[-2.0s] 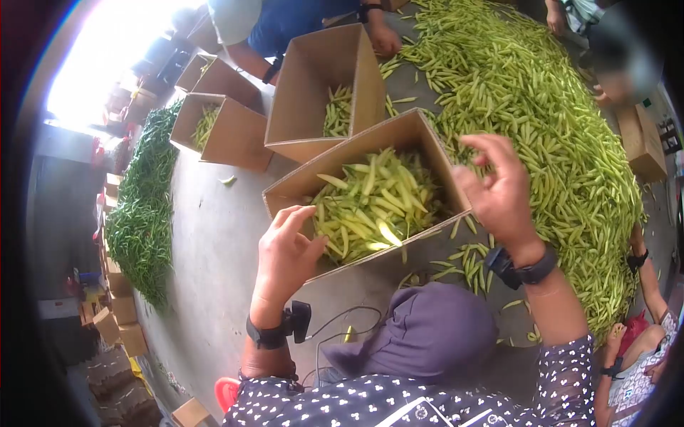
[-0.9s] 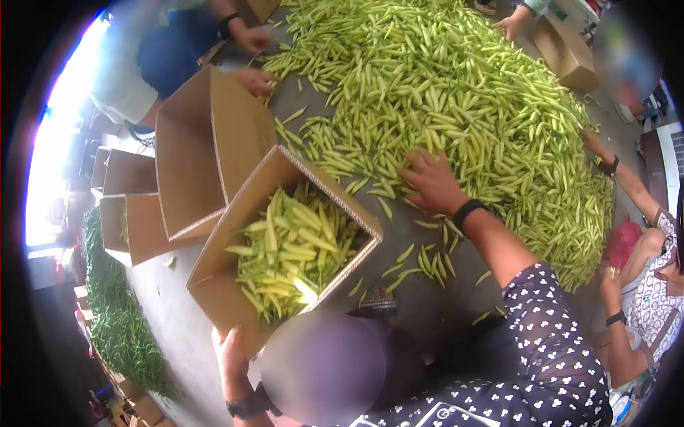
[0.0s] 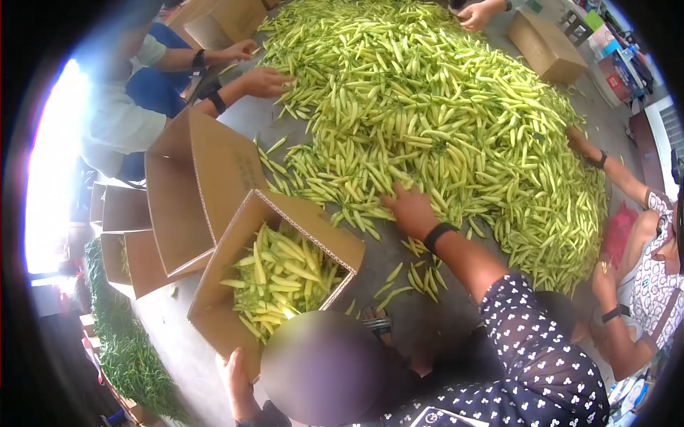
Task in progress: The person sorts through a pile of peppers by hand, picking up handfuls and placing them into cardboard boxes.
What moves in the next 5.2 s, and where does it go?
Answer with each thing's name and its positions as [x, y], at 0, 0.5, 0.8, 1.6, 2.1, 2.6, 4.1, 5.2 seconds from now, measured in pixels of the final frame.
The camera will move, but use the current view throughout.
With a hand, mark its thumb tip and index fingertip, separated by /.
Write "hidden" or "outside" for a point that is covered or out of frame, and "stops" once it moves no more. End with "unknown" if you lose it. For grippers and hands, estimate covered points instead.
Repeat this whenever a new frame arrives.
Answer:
cardboard box of peppers: [274, 280] [273, 279] [273, 279] [273, 279] [273, 279] [273, 279] [273, 279] [255, 307]
small handful of light green peppers: [398, 190] [399, 206] [420, 174] hidden hidden hidden hidden hidden
handful of light green peppers: hidden hidden hidden hidden [423, 227] [431, 212] [248, 305] hidden
left hand: [238, 349]/[235, 342] [224, 347]/[196, 336] [342, 355]/[351, 330] [375, 311]/[352, 271] [424, 252]/[398, 215] [431, 243]/[414, 198] [274, 337]/[251, 305] [234, 373]/[239, 369]
right hand: [403, 212]/[384, 195] [412, 220]/[406, 200] [410, 186]/[411, 151] [434, 212]/[445, 192] [438, 230]/[453, 203] [430, 233]/[440, 200] [280, 333]/[249, 293] [285, 279]/[297, 271]

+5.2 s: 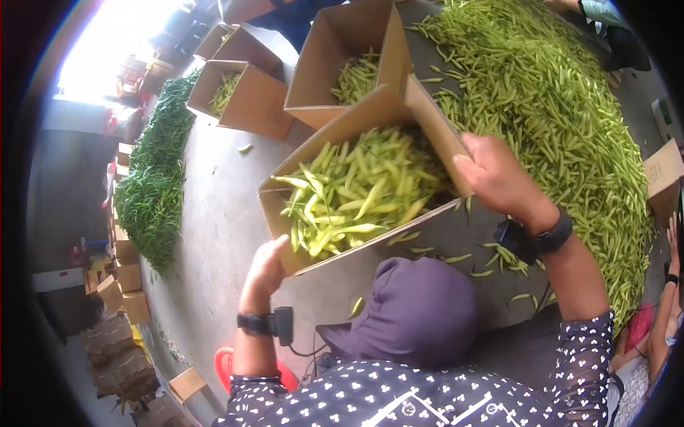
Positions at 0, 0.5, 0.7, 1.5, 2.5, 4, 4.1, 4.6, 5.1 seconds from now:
cardboard box of peppers: [363, 184] [300, 189] [233, 200] [257, 187] stops
left hand: [284, 238]/[288, 239] [211, 243]/[217, 242] [189, 257]/[193, 258] [357, 200]/[348, 190] [471, 224]/[486, 210] [508, 199]/[508, 192] [501, 170]/[499, 159] [496, 156]/[487, 124] [499, 111]/[486, 80]
right hand: [458, 158]/[463, 161] [368, 162]/[376, 169] [289, 149]/[282, 146] [419, 262]/[414, 254] [452, 243]/[454, 239] [548, 294]/[550, 292] [561, 304]/[567, 306] [523, 263]/[547, 259] [553, 236]/[578, 237]

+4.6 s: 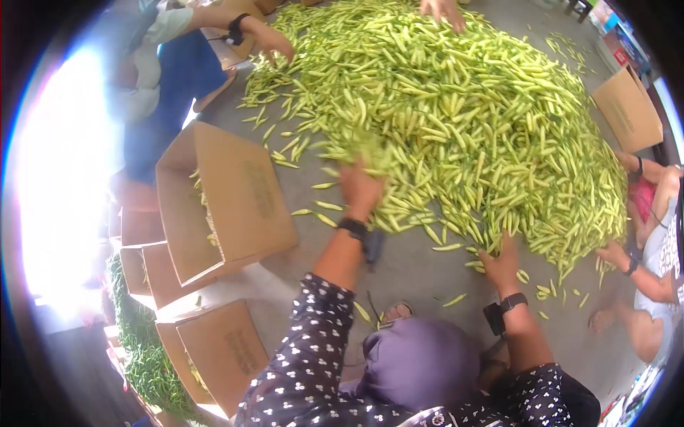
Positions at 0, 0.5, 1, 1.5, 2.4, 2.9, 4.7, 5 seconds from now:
handful of light green peppers: hidden hidden hidden [443, 170] [439, 210] [441, 220] [209, 221] hidden
left hand: [387, 179]/[359, 154] [359, 136]/[328, 114] [432, 183]/[426, 154] [439, 175]/[420, 142] [440, 240]/[427, 189] [445, 250]/[432, 196] [206, 217]/[196, 203] [300, 272]/[297, 253]
right hand: [482, 254]/[505, 231] [495, 210]/[522, 189] [451, 215]/[477, 187] [446, 180]/[471, 159] [443, 202]/[461, 182] [442, 210]/[450, 192] [382, 192]/[380, 176] [521, 227]/[534, 220]

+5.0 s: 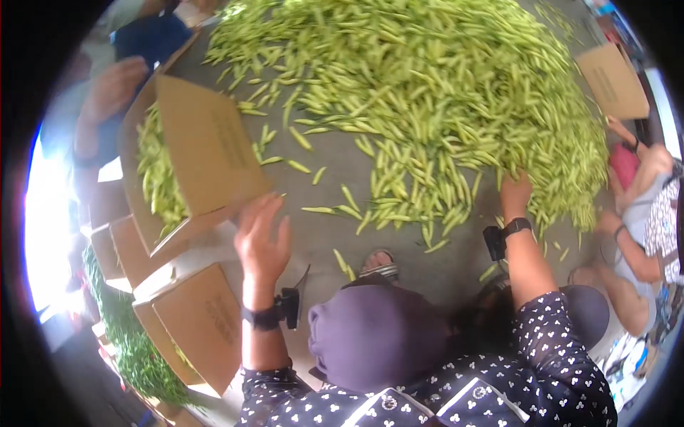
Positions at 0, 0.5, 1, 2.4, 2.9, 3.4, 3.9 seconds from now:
handful of light green peppers: hidden hidden hidden hidden hidden [448, 160] [456, 141]
left hand: [274, 221]/[269, 200] [408, 227]/[401, 191] [415, 252]/[431, 217] [454, 164]/[462, 130] [434, 108]/[403, 70] [422, 184]/[420, 118] [443, 172]/[444, 113]
right hand: [503, 174]/[516, 169] [456, 207]/[471, 188] [509, 233]/[521, 230] [473, 184]/[483, 165] [496, 167]/[521, 167] [472, 160]/[499, 144] [457, 141]/[484, 129]

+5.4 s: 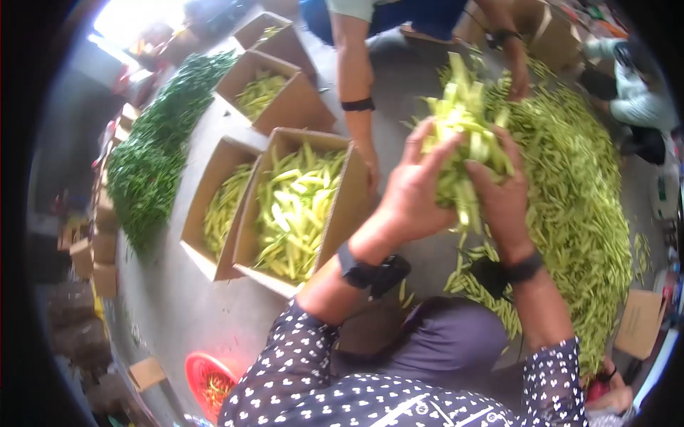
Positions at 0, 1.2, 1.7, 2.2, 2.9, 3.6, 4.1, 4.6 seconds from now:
left hand: [458, 204]/[464, 138] [454, 208]/[449, 188] [432, 270]/[427, 245] [496, 288]/[507, 267] [531, 276]/[547, 277] [514, 287]/[522, 294] [463, 281]/[485, 254] [496, 270]/[510, 251]
right hand: [470, 166]/[491, 131] [520, 295]/[545, 299] [519, 295]/[544, 299] [524, 296]/[545, 300] [555, 292]/[560, 290] [545, 306]/[543, 303] [592, 394]/[595, 386] [532, 417]/[536, 415]

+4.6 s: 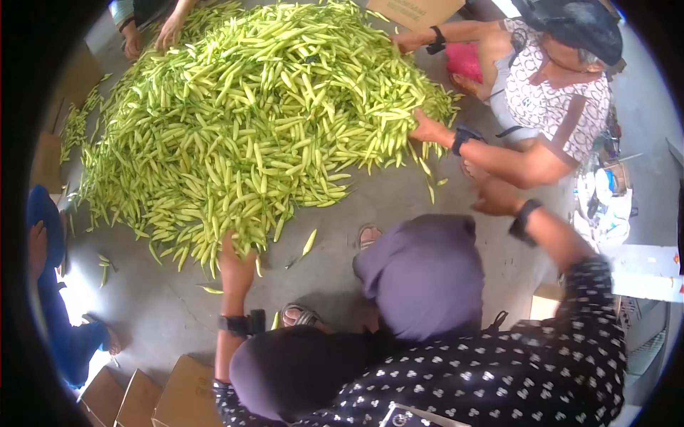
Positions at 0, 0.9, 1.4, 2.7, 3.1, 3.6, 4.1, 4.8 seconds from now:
empty cardboard box: hidden [135, 310] [135, 310] [125, 300] [130, 280] [133, 299] stops
handful of light green peppers: hidden hidden hidden hidden hidden [272, 174] [267, 155] [122, 148]
left hand: [248, 251]/[228, 229] [238, 239]/[240, 220] [214, 243]/[170, 224] [103, 270]/[84, 258] [110, 256]/[84, 233] [274, 207]/[224, 177] [274, 184]/[232, 153] [166, 218]/[99, 174]
right hand: [471, 198]/[471, 185] [409, 132]/[428, 127] [352, 133]/[374, 116] [293, 161]/[307, 129] [288, 166]/[301, 131] [281, 162]/[299, 130] [266, 136]/[272, 124] [132, 145]/[130, 115]

